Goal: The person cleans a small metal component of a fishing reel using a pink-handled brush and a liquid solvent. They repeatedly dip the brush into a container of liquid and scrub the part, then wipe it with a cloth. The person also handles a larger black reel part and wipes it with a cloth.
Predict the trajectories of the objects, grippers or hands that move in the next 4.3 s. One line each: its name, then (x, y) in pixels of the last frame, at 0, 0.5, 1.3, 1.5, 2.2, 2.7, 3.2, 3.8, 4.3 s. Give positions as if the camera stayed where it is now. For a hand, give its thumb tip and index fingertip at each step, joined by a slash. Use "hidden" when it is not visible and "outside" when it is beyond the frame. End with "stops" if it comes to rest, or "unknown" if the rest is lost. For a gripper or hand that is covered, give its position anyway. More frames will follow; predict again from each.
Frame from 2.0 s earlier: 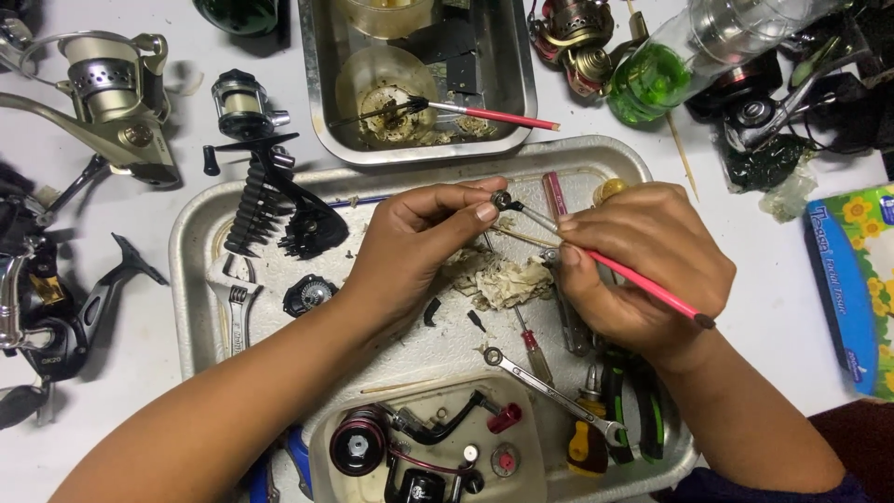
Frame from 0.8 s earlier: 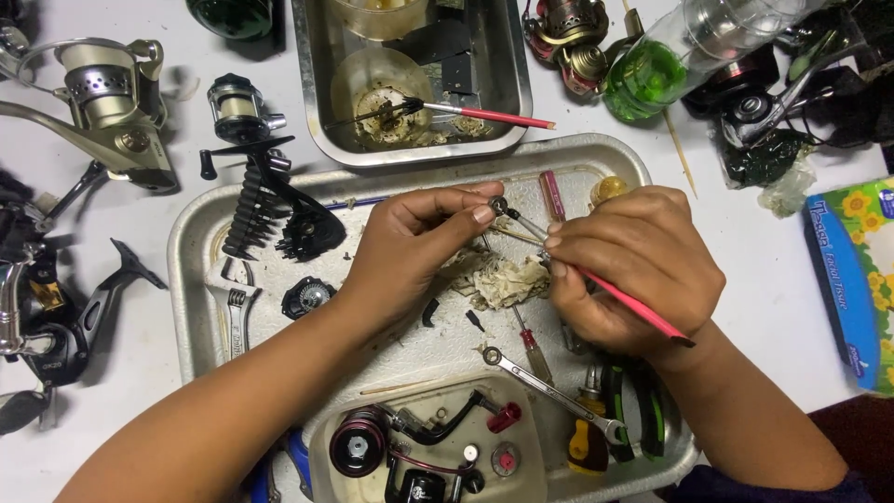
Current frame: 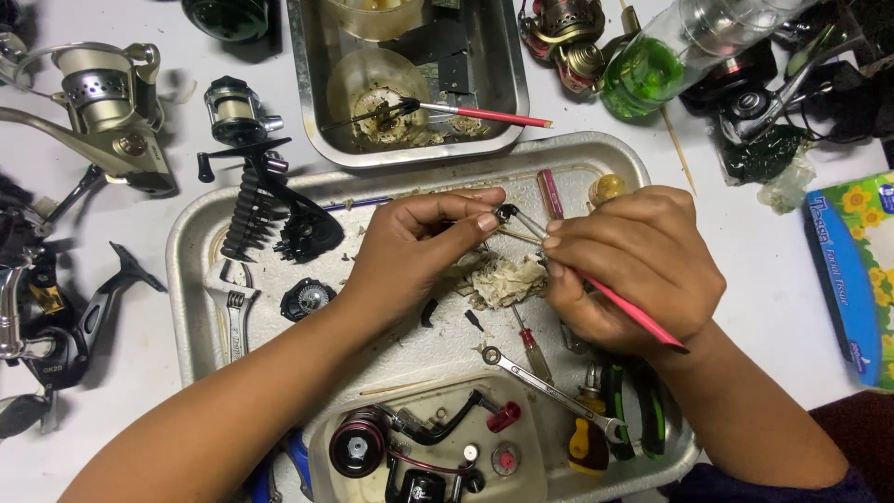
pink-handled brush: (598, 284) (597, 281) (602, 276) (601, 275) (605, 282) (600, 286) (564, 223) (558, 228) (550, 241)
small round metal bearing: (503, 212) (500, 211) (500, 211) (501, 212) (502, 217) (502, 215) (503, 215) (511, 223) (512, 241)
left hand: (492, 226)/(496, 216) (491, 222)/(494, 210) (489, 223)/(495, 214) (491, 224)/(497, 217) (493, 227)/(497, 220) (492, 226)/(496, 219) (494, 227)/(496, 220) (498, 236)/(507, 225) (501, 244)/(506, 236)
right hand: (554, 253)/(549, 248) (555, 254)/(550, 246) (553, 252)/(553, 249) (557, 249)/(550, 244) (562, 255)/(554, 254) (557, 258)/(549, 262) (515, 244)/(529, 218) (512, 234)/(526, 216) (516, 250)/(518, 229)

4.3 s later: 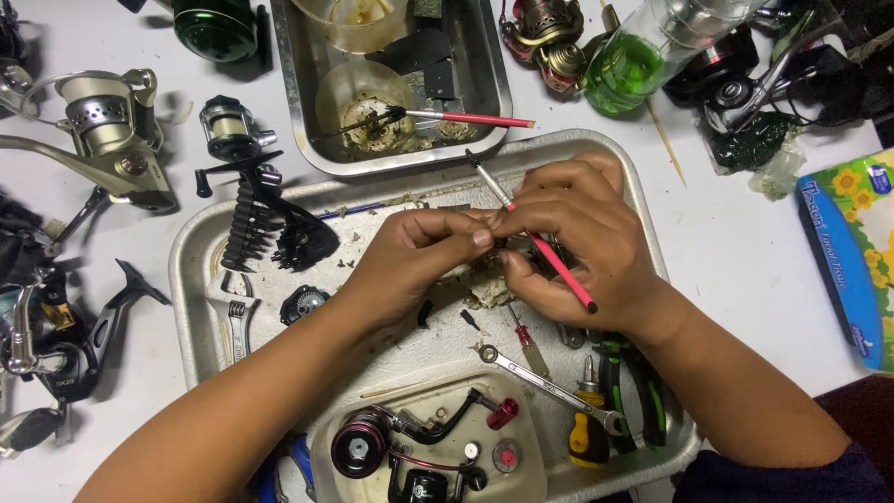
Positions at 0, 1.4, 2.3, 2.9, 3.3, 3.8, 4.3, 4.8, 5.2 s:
pink-handled brush: (532, 236) (564, 262) (567, 264) (573, 265) (582, 256) (675, 243) (612, 260) (615, 259) (607, 271)
small round metal bearing: (497, 239) (475, 199) (478, 203) (481, 206) (480, 205) (457, 177) (450, 174) (452, 176) (447, 193)
left hand: (488, 243)/(493, 235) (466, 211)/(472, 203) (469, 213)/(476, 205) (471, 216)/(478, 209) (471, 214)/(478, 207) (447, 188)/(456, 182) (446, 185)/(448, 177) (447, 186)/(452, 180) (440, 188)/(453, 187)
right hand: (500, 247)/(501, 227) (525, 246)/(517, 237) (529, 246)/(520, 236) (537, 249)/(527, 242) (545, 250)/(535, 247) (654, 235)/(656, 206) (608, 242)/(598, 232) (614, 241)/(595, 231) (602, 219)/(593, 198)

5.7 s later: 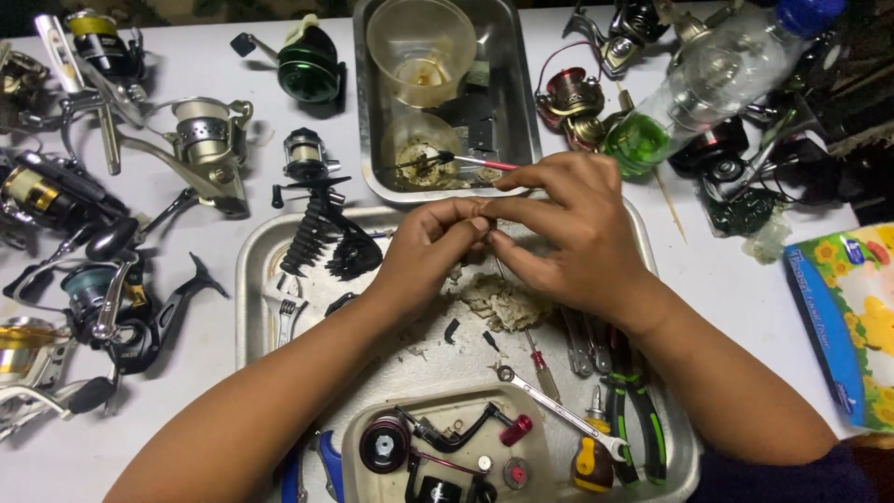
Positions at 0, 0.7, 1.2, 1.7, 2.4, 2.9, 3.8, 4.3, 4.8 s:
small round metal bearing: (490, 224) (474, 211) (476, 214) (491, 244) (503, 250) (492, 242) (469, 217) (482, 227) (470, 220)
left hand: (488, 226)/(498, 224) (476, 226)/(482, 216) (477, 224)/(488, 212) (491, 242)/(504, 233) (502, 254)/(508, 246) (492, 246)/(503, 244) (466, 220)/(490, 214) (485, 231)/(504, 224) (471, 220)/(491, 218)
right hand: (488, 229)/(486, 212) (488, 236)/(471, 207) (495, 246)/(475, 209) (487, 246)/(488, 229) (490, 245)/(501, 234) (487, 244)/(498, 228) (496, 267)/(479, 213) (492, 262)/(475, 197) (486, 261)/(471, 207)

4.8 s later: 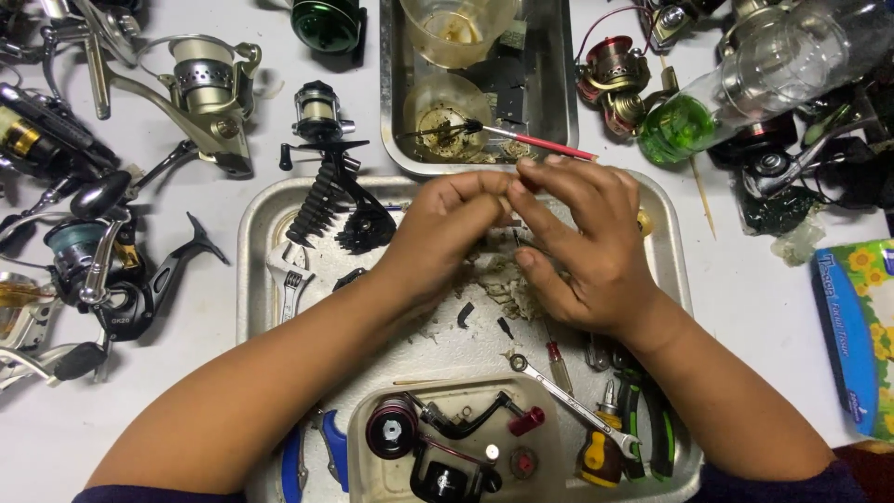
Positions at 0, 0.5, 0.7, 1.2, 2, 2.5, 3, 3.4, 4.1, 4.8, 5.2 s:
small round metal bearing: (506, 203) (510, 204) (503, 198) (511, 209) (493, 180) (520, 220) (500, 191) (512, 207) (528, 228) (513, 212) (510, 210)
left hand: (505, 203)/(527, 202) (504, 213)/(533, 202) (500, 204)/(522, 197) (511, 212)/(536, 204) (493, 192)/(519, 180) (521, 224)/(542, 218) (498, 197)/(514, 192) (514, 212)/(535, 207) (524, 231)/(535, 226) (510, 216)/(532, 210) (513, 217)/(534, 211)
right hand: (520, 250)/(509, 189) (517, 247)/(531, 175) (512, 244)/(509, 189) (506, 244)/(508, 178) (507, 247)/(510, 185) (516, 243)/(511, 173) (507, 250)/(511, 183) (519, 241)/(515, 191) (525, 226)/(533, 209) (526, 241)/(507, 193) (524, 239)/(506, 193)

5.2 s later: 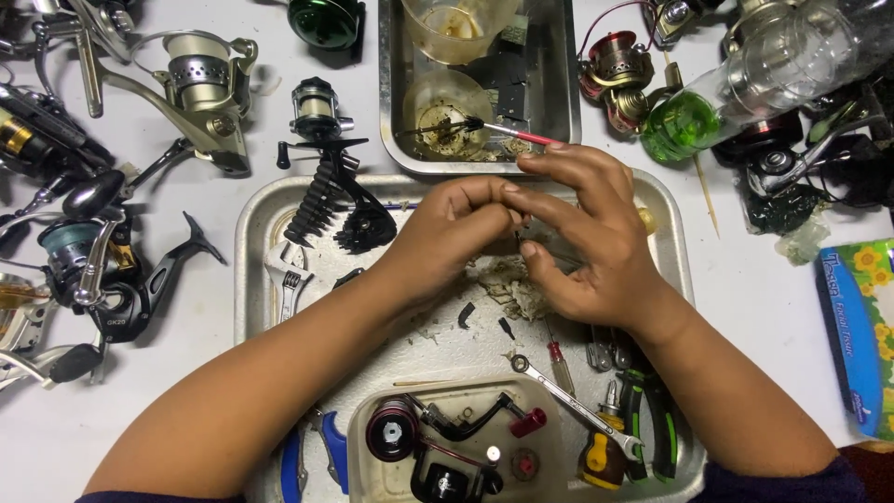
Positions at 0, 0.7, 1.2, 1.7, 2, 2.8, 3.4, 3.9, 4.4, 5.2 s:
small round metal bearing: (511, 210) (504, 193) (512, 201) (535, 201) (535, 206) (534, 209) (516, 205) (505, 196) (508, 196) (497, 185)
left hand: (514, 216)/(536, 210) (503, 196)/(516, 196) (513, 204)/(516, 213) (515, 191)/(533, 209) (522, 203)/(539, 213) (524, 203)/(535, 219) (513, 209)/(524, 218) (500, 199)/(527, 200) (506, 202)/(530, 206) (495, 188)/(503, 189)
right hand: (526, 239)/(508, 192) (539, 237)/(531, 185) (523, 228)/(519, 188) (531, 211)/(551, 190) (537, 215)/(543, 192) (524, 221)/(546, 192) (519, 229)/(525, 198) (529, 232)/(516, 193) (524, 234)/(513, 188) (554, 303)/(553, 291)

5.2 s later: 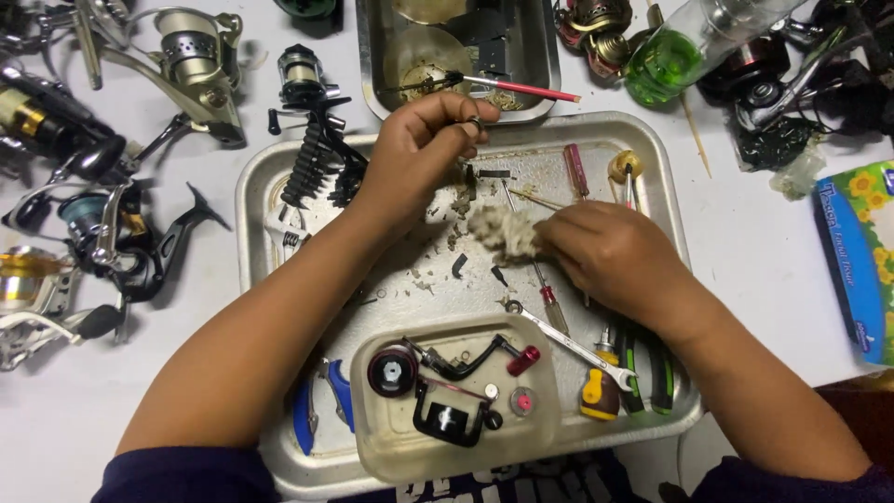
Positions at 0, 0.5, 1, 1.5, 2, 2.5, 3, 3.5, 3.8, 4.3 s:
small round metal bearing: (472, 124) (463, 156) (448, 172) (424, 192) (466, 215) (477, 213) (545, 173) (542, 185) (542, 171) (544, 174)
crumpled dirty white tissue: (506, 232) (508, 186) (501, 190) (475, 227) (471, 255) (471, 255) (471, 255) (471, 255) (479, 251) (520, 229)
left hand: (470, 127)/(478, 128) (464, 161)/(476, 163) (445, 180)/(458, 176) (424, 201)/(437, 196) (461, 222)/(470, 219) (454, 202)/(475, 219) (440, 194)/(469, 191) (420, 193)/(430, 157) (479, 269)/(484, 225) (495, 232)/(484, 234)
right hand: (541, 245)/(539, 232) (534, 194)/(532, 175) (531, 176)/(512, 176) (510, 227)/(498, 225) (468, 232)/(473, 204) (479, 223)/(482, 209) (555, 188)/(535, 161) (548, 194)/(534, 171) (536, 184)/(539, 154) (539, 188)/(545, 167)

